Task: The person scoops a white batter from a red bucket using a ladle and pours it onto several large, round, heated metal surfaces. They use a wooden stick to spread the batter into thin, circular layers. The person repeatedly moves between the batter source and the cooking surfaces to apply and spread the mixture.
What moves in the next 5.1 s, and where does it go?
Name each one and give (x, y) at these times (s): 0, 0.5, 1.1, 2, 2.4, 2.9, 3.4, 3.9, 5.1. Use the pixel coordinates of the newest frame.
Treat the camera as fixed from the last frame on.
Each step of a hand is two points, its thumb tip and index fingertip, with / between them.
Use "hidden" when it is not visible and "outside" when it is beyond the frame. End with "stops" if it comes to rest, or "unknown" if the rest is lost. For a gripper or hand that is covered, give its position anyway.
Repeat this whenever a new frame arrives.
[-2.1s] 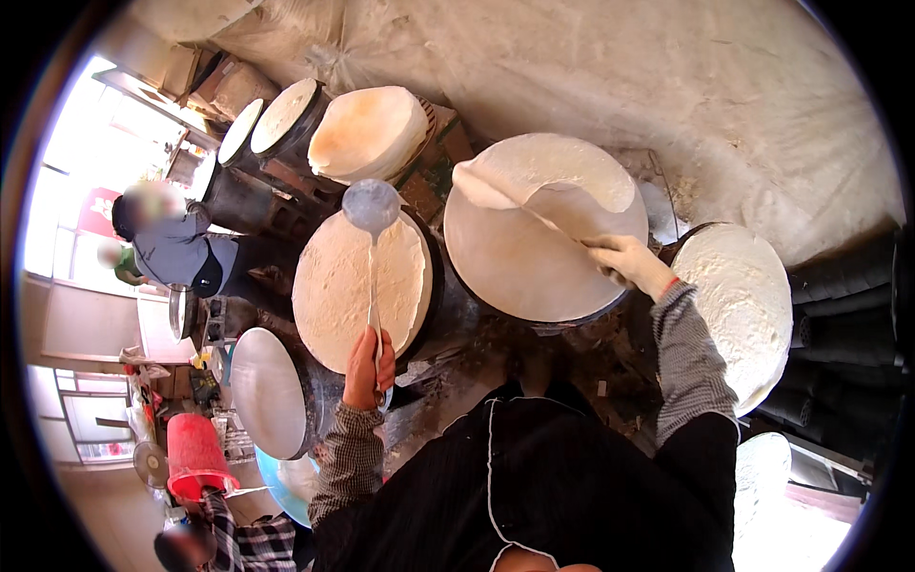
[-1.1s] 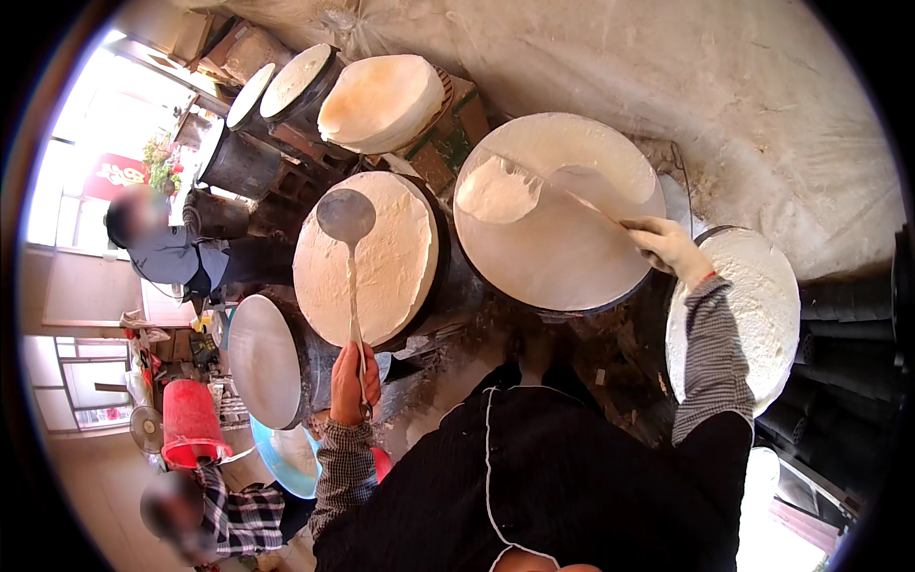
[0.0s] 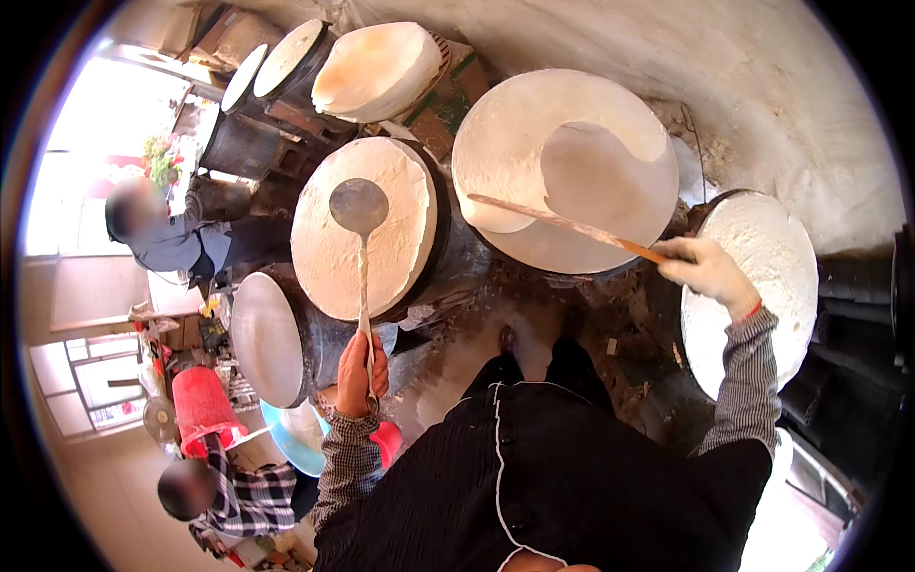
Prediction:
long-handled metal ladle: (363, 276) (343, 295) (351, 292) (365, 288) (375, 285) (383, 268) (435, 233) (482, 235) (418, 260)
flat wooden spreading stick: (579, 227) (497, 239) (484, 240) (541, 261) (543, 267) (626, 268) (656, 212) (644, 172) (560, 218)
left hand: (357, 330)/(377, 343) (336, 342)/(352, 356) unknown
right hand: (661, 266)/(653, 250) (499, 294)/(496, 291) (484, 291)/(488, 276) (554, 318)/(559, 299) (566, 333)/(570, 315) (622, 333)/(627, 315) (645, 277)/(651, 263) (639, 223)/(645, 209) (558, 278)/(569, 260)

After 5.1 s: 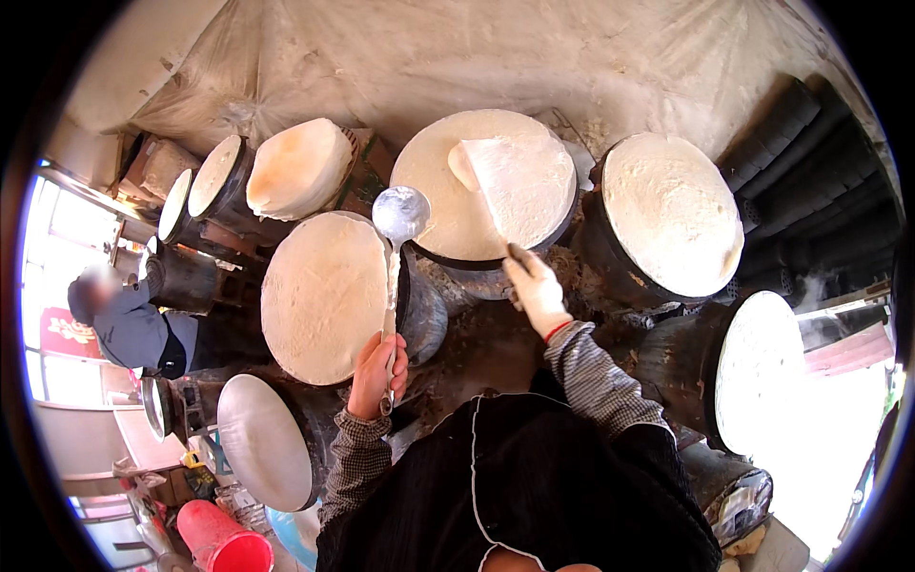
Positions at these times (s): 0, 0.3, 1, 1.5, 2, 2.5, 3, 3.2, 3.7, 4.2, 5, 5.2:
long-handled metal ladle: (393, 280) (408, 241) (441, 231) (417, 242) (374, 240) (356, 425) (362, 506) (350, 548) outside outside (335, 566) (334, 565)
flat wooden spreading stick: (493, 217) (512, 203) (504, 240) (485, 220) (548, 205) (532, 223) (387, 330) (397, 424) (355, 520) (346, 528) (322, 527) (317, 528)
left hand: (389, 334)/(401, 344) (402, 287)/(411, 300) (454, 264)/(454, 273) (429, 260)/(438, 269) (387, 275)/(401, 287) (388, 424)/(397, 434) (394, 502)/(406, 509) (387, 538)/(398, 540) outside outside (381, 565)/(387, 567) (376, 562)/(385, 562)
right hand: (511, 263)/(513, 250) (548, 244)/(548, 234) (530, 282)/(526, 271) (524, 268)/(513, 261) (568, 241)/(563, 210) (552, 267)/(552, 252) (461, 370)/(453, 359) (468, 424)/(463, 421) (387, 519)/(388, 514) (351, 528)/(356, 525) (339, 528)/(341, 526) (337, 530)/(339, 527)

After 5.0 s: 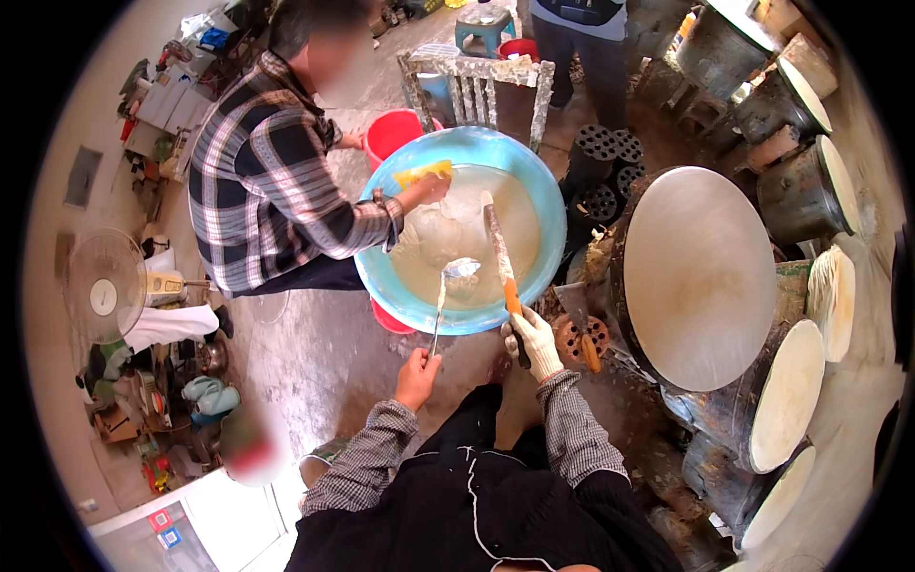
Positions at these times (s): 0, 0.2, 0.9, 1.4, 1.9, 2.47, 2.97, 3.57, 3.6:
long-handled metal ladle: (440, 300) (445, 301) (479, 307) (488, 322) (495, 331) stops
flat wooden spreading stick: (505, 272) (510, 270) (677, 346) (746, 490) (745, 483) (744, 483) (750, 490) (748, 469) (749, 469)
left hand: (438, 358)/(429, 359) (441, 348)/(440, 357) (464, 308)/(464, 312) (487, 322)/(486, 299) (450, 392)/(451, 384) (450, 411)/(452, 412) stops
right hand: (516, 314)/(510, 306) (522, 320)/(515, 311) (645, 449)/(641, 418) (703, 524)/(709, 511) (707, 506)/(718, 502) (704, 511)/(715, 507) (713, 513)/(725, 510) (715, 495)/(718, 485) (716, 497)/(716, 487)

